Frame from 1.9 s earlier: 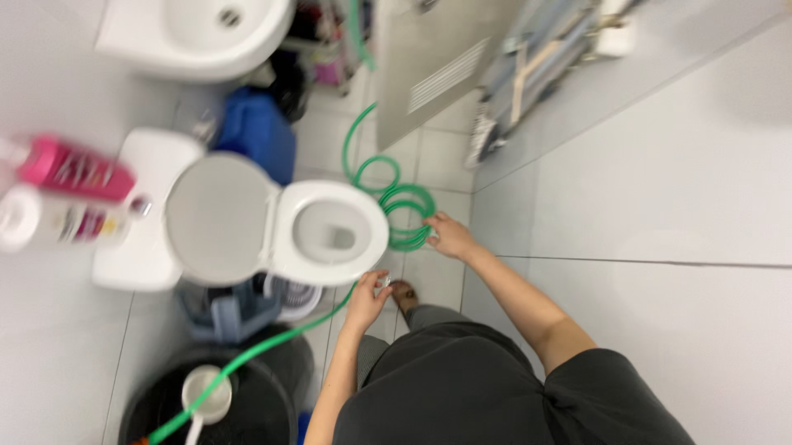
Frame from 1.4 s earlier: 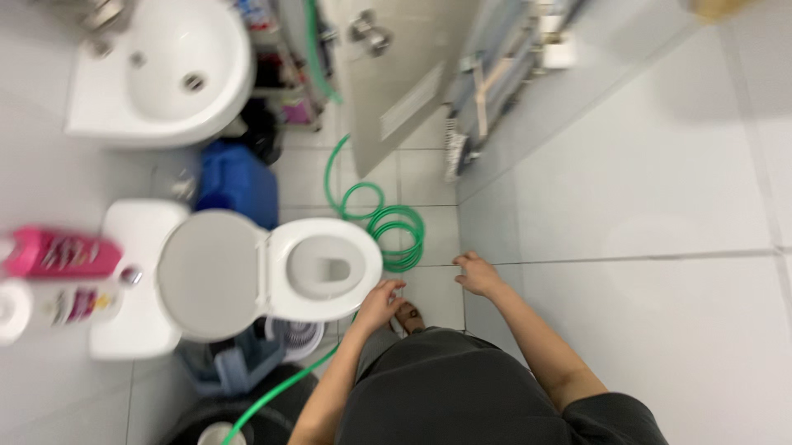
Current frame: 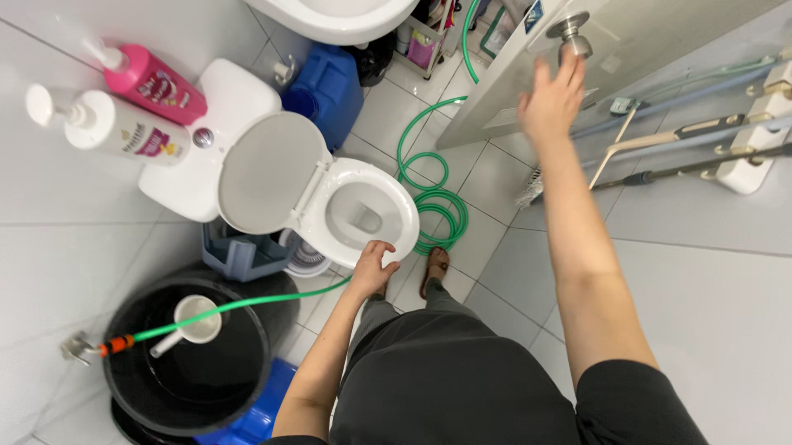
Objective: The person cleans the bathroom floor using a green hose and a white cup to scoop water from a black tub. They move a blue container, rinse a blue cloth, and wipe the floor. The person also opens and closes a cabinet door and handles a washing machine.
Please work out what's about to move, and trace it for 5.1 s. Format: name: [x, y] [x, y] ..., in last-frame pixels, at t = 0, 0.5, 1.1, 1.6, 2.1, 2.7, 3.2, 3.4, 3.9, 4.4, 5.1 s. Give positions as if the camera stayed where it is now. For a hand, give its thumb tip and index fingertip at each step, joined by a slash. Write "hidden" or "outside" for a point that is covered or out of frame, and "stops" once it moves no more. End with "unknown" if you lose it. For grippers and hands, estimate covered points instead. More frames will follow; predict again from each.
grey bathroom door: [569, 62] [553, 81] [572, 127] [592, 151] [678, 146] [717, 145] [705, 136] stops
left hand: [398, 265]/[392, 250] [432, 269]/[429, 259] [433, 282]/[430, 273] [400, 282]/[400, 273] [471, 259]/[470, 251] [504, 226]/[498, 208] [521, 168]/[525, 153] [514, 140]/[519, 125] [489, 55]/[490, 44] [502, 41]/[498, 37] outside
right hand: [524, 98]/[539, 62] [542, 109]/[549, 92] [580, 175]/[586, 157] [587, 206]/[598, 189] [603, 219]/[620, 215] [532, 220]/[536, 212] [534, 201]/[538, 195] [530, 187]/[534, 184] [509, 108]/[516, 102] [545, 68]/[553, 64] outside

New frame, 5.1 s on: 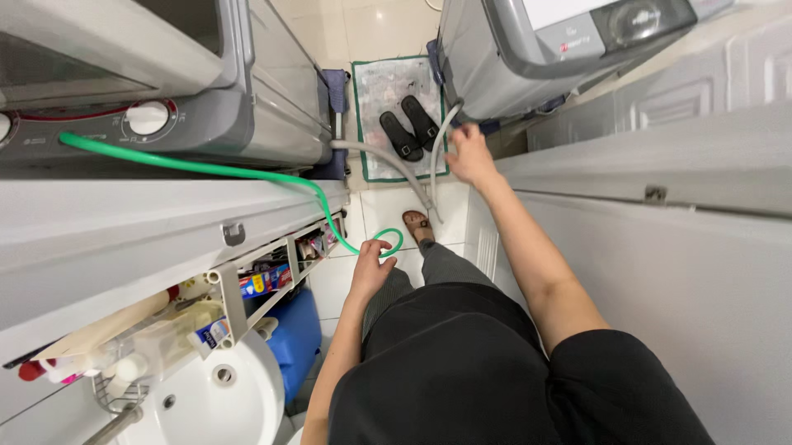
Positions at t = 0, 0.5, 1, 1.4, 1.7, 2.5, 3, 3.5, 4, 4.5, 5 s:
left hand: [393, 261]/[387, 248] [402, 241]/[396, 228] [409, 233]/[403, 222] [406, 227]/[399, 216] [407, 226]/[399, 215] [406, 212]/[400, 202] [403, 193]/[398, 183] [400, 98]/[399, 88] outside outside outside
right hand: [447, 158]/[452, 139] [487, 46]/[487, 39] [509, 48]/[517, 22] [502, 48]/[512, 25] [500, 41]/[521, 5] [495, 43]/[515, 9] [494, 45]/[516, 10] [497, 11]/outside outside outside outside

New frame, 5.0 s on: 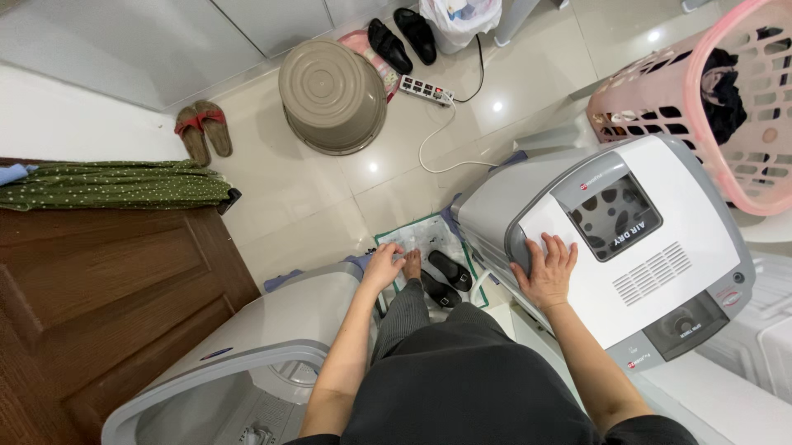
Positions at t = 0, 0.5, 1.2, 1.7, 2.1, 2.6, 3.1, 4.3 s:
left hand: [402, 261]/[399, 252] [403, 258]/[400, 248] [418, 230]/[416, 220] [452, 216]/[453, 207] [515, 244]/[526, 238] [566, 310]/[587, 304] [582, 340]/[596, 352] outside
right hand: [511, 266]/[528, 242] [511, 264]/[529, 241] [503, 268]/[521, 245] [515, 255]/[535, 241] [526, 246]/[553, 235] [573, 313]/[601, 319] [531, 361]/[555, 384] [418, 427]/[419, 431]

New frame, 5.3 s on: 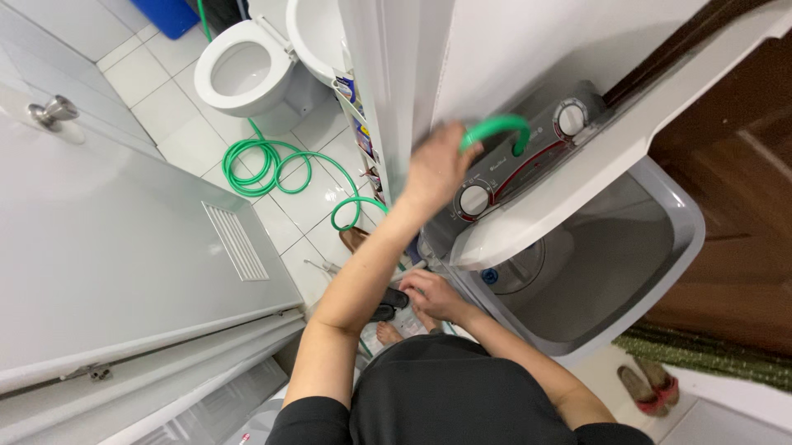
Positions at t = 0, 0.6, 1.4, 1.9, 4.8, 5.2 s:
green hose: [272, 167] [256, 171] [251, 175] [255, 169] [284, 182] [284, 182]
left hand: [481, 145]/[462, 133] [402, 214]/[381, 205] [352, 246]/[342, 241] [314, 342]/[321, 346] [465, 362]/[473, 350] [501, 393]/[514, 384]
right hand: [407, 291]/[404, 289] [478, 216]/[453, 188] [356, 187]/[398, 139] [283, 341]/[271, 298] unknown

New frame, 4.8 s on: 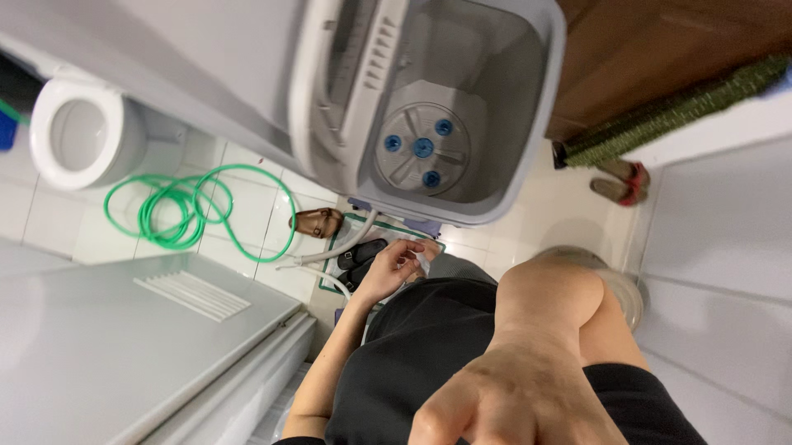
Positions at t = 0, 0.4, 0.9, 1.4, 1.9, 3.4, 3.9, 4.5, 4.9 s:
small blue cloth: hidden hidden [770, 80] [770, 80] [785, 69] [550, 229] [348, 263] [311, 308] [316, 289]
left hand: [418, 262]/[421, 249] [461, 268]/[469, 253] [554, 256]/[564, 246] [647, 221]/[645, 215] [649, 219]/[646, 211] [557, 235]/[554, 225] [338, 288]/[332, 287] [299, 328]/[291, 330] [297, 307]/[290, 308]

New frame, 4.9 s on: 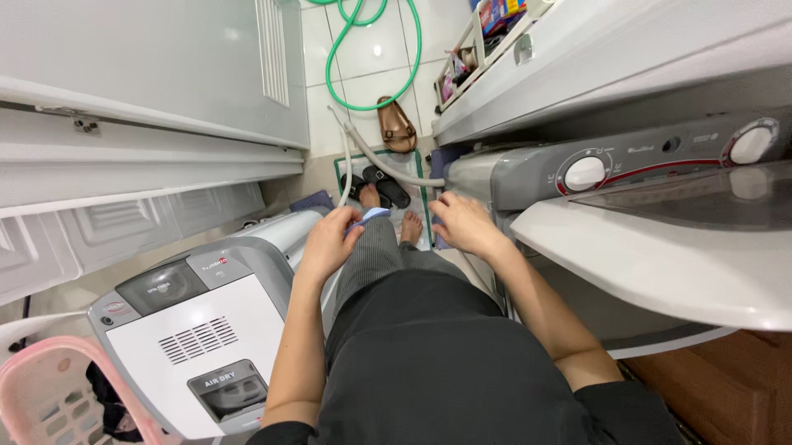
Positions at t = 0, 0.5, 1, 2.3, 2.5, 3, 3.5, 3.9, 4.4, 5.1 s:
small blue cloth: [372, 215] [347, 160] [235, 60] [211, 45] [290, 69] [318, 75] [353, 94] [347, 102] [360, 82] [364, 20]
left hand: [363, 228]/[356, 219] [333, 171]/[327, 162] [204, 66]/[196, 60] [200, 59]/[191, 54] [271, 66]/[265, 60] [309, 78]/[304, 71] [339, 92]/[335, 84] [330, 96]/[324, 89] [339, 75]/[335, 70] outside
right hand: [434, 227]/[431, 206] [401, 171]/[402, 147] outside outside outside outside outside outside outside outside

